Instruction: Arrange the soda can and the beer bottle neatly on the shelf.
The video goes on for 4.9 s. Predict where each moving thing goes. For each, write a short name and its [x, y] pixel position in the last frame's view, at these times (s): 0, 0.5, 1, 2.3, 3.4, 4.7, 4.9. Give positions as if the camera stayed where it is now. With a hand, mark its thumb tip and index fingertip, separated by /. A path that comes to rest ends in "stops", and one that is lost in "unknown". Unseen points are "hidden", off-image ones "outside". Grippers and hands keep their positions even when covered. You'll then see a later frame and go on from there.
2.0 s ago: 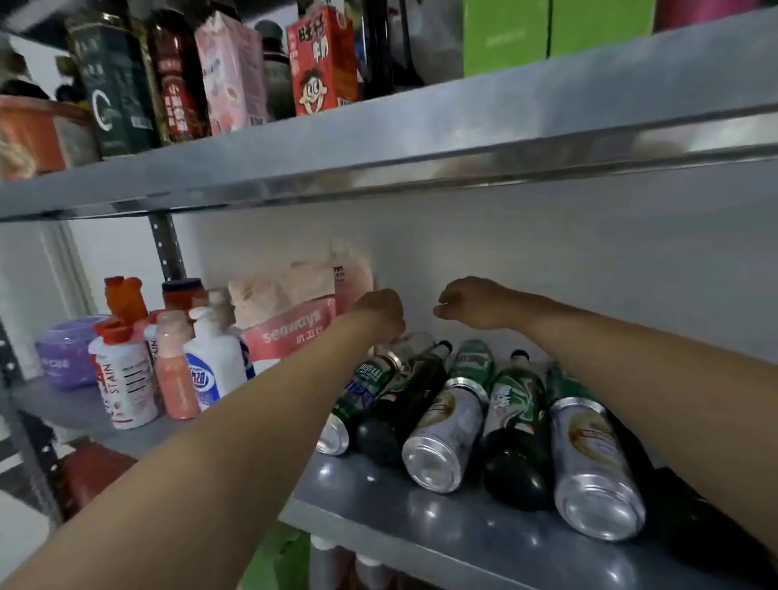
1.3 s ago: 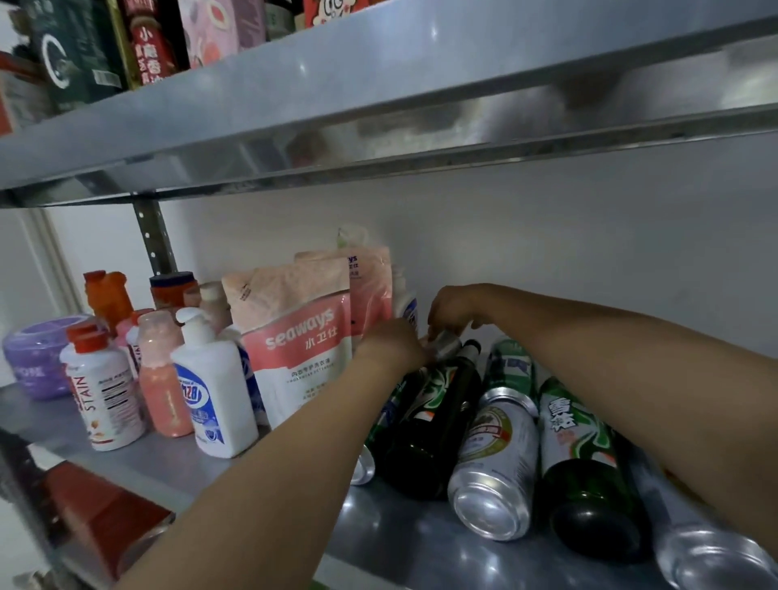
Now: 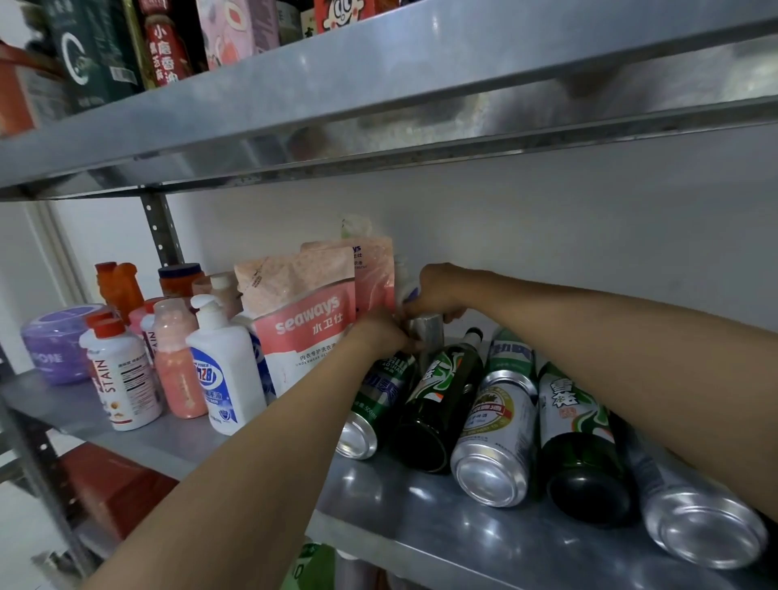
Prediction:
tall green Laoshan can: [376, 404] [376, 404] [376, 404] [373, 404] [329, 373] [337, 375] [337, 375]
right hand: [401, 319]/[427, 309] [408, 328]/[426, 311] [406, 318]/[425, 312] [398, 355]/[398, 356] [310, 348]/[312, 312] [423, 317]/[424, 277] [458, 324]/[454, 288]

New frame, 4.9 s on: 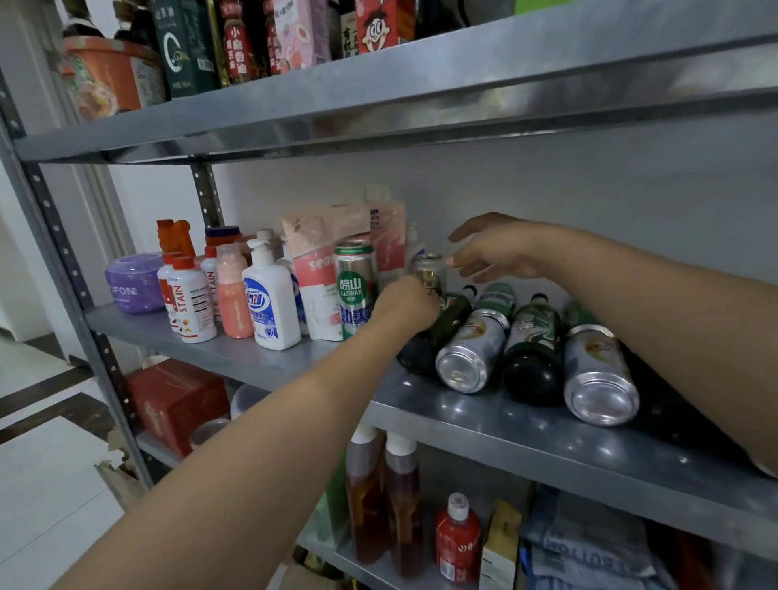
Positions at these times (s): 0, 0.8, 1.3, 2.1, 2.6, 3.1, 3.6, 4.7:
green Snow beer bottle: [438, 331] [435, 335] [441, 294] [450, 269] [452, 266] [459, 256] [460, 250] [460, 249]
left hand: [431, 293]/[420, 297] [465, 312]/[441, 316] [458, 291]/[424, 287] [445, 312]/[428, 290] [441, 319]/[449, 312] [453, 317]/[454, 302] [453, 303]/[456, 300] [499, 299]/[465, 305]
right hand: [447, 265]/[447, 240] [469, 273]/[465, 264] [452, 255]/[471, 256] [430, 255]/[452, 232] [434, 251]/[453, 223] [443, 248]/[459, 222] [448, 248]/[465, 219] [496, 273]/[517, 264]

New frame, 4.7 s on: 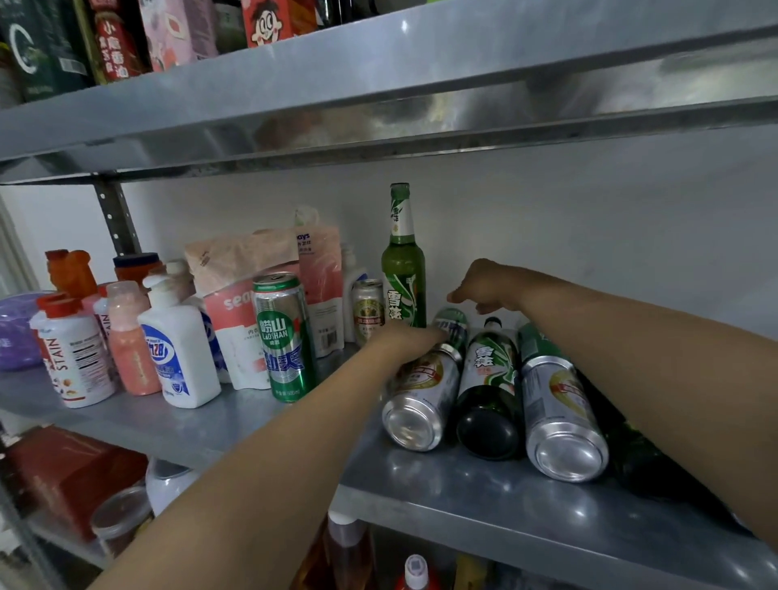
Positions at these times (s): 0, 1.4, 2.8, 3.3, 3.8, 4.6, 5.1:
tall green Laoshan can: [450, 330] [445, 306] [447, 312] [451, 299] stops
silver and gold beer can: [421, 399] [423, 403] [421, 407] [419, 410] [366, 347] [356, 346] [354, 350]
left hand: [449, 330]/[414, 336] [459, 349]/[438, 336] [438, 359]/[424, 351] [454, 381]/[423, 378] [368, 365]/[351, 332] [354, 377]/[343, 361] [358, 385]/[349, 365]
right hand: [445, 298]/[466, 288] [421, 286]/[445, 260] [433, 263]/[452, 260] [417, 355]/[426, 357] [339, 370]/[359, 357] [343, 375]/[360, 350] [348, 382]/[374, 352]

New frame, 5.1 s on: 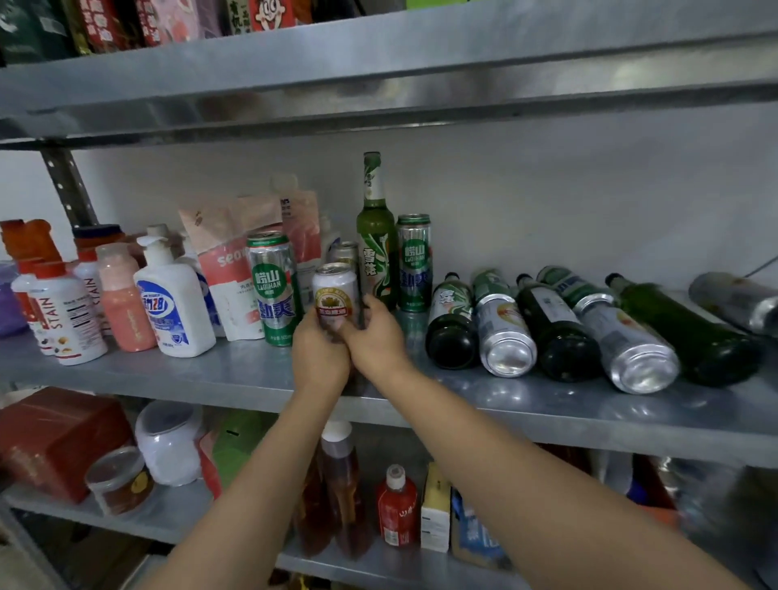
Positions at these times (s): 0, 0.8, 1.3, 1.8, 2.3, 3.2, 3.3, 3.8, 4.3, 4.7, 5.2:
green Snow beer bottle: [451, 320] [449, 328] [446, 328] [447, 324] [447, 291] [402, 255] [398, 254] [389, 252] stops
left hand: [342, 325]/[333, 309] [470, 299]/[432, 304] [479, 301]/[446, 307] [475, 298]/[442, 306] [468, 278]/[439, 279] [411, 320]/[390, 276] [407, 319]/[387, 285] [401, 321]/[385, 295] [425, 319]/[403, 287] [475, 266]/[444, 245] [509, 277]/[488, 282]
right hand: [336, 320]/[354, 298] [474, 259]/[479, 248] [479, 262]/[481, 251] [478, 269]/[482, 257] [453, 271]/[474, 256] [386, 301]/[415, 270] [382, 300]/[412, 270] [376, 306]/[406, 273] [403, 295]/[413, 290] [482, 226]/[493, 232] [513, 253]/[510, 261]

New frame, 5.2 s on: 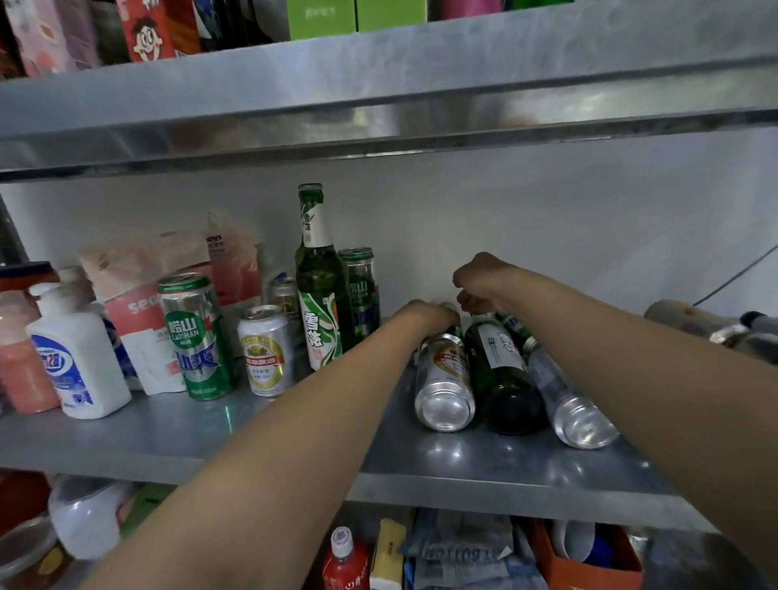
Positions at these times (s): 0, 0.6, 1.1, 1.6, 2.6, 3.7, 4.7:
tall green Laoshan can: [445, 320] [443, 309] [415, 288] [397, 296] stops
silver and gold beer can: [444, 382] [444, 382] [444, 382] [444, 382] [444, 382] [381, 366] [250, 372]
left hand: [458, 313]/[437, 318] [462, 320]/[434, 316] [420, 312]/[406, 284] [388, 323]/[389, 311] [404, 338]/[397, 328] [398, 384]/[374, 344] [254, 408]/[240, 370]
right hand: [461, 287]/[459, 295] [453, 293]/[453, 292] [393, 299]/[410, 278] [376, 310]/[393, 287] [407, 295]/[437, 270] [363, 375]/[378, 370] [227, 400]/[270, 371]

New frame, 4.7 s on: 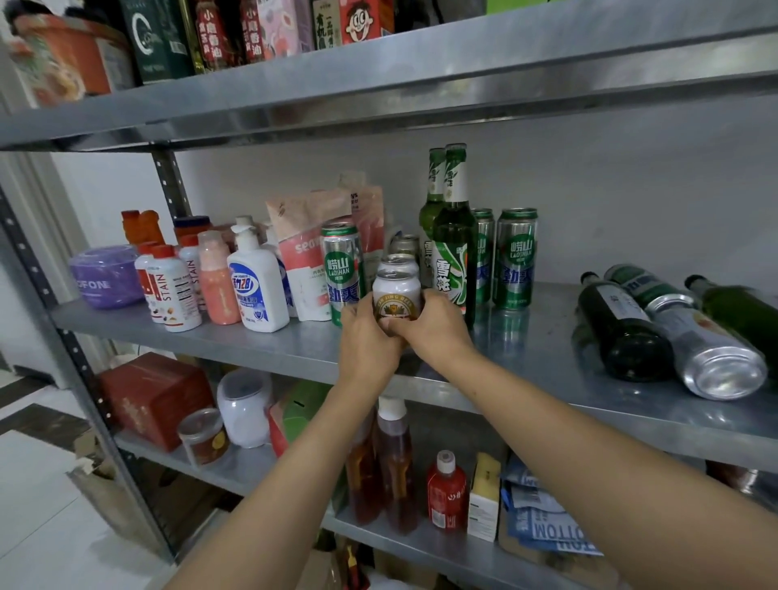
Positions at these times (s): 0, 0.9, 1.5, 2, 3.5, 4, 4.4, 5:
green Snow beer bottle: [621, 326] [621, 326] [624, 337] [603, 335] [573, 233] stops
left hand: [397, 331]/[385, 301] [616, 301]/[560, 291] [637, 305]/[608, 312] [594, 293]/[574, 291] [584, 293]/[554, 263] [581, 292]/[559, 269] [579, 296]/[559, 269] [583, 287]/[580, 279]
right hand: [380, 321]/[408, 305] [606, 243]/[633, 226] [621, 283]/[637, 252] [598, 278]/[610, 270] [546, 271]/[575, 252] [548, 274]/[579, 252] [549, 276]/[575, 254] [621, 253]/[620, 245]

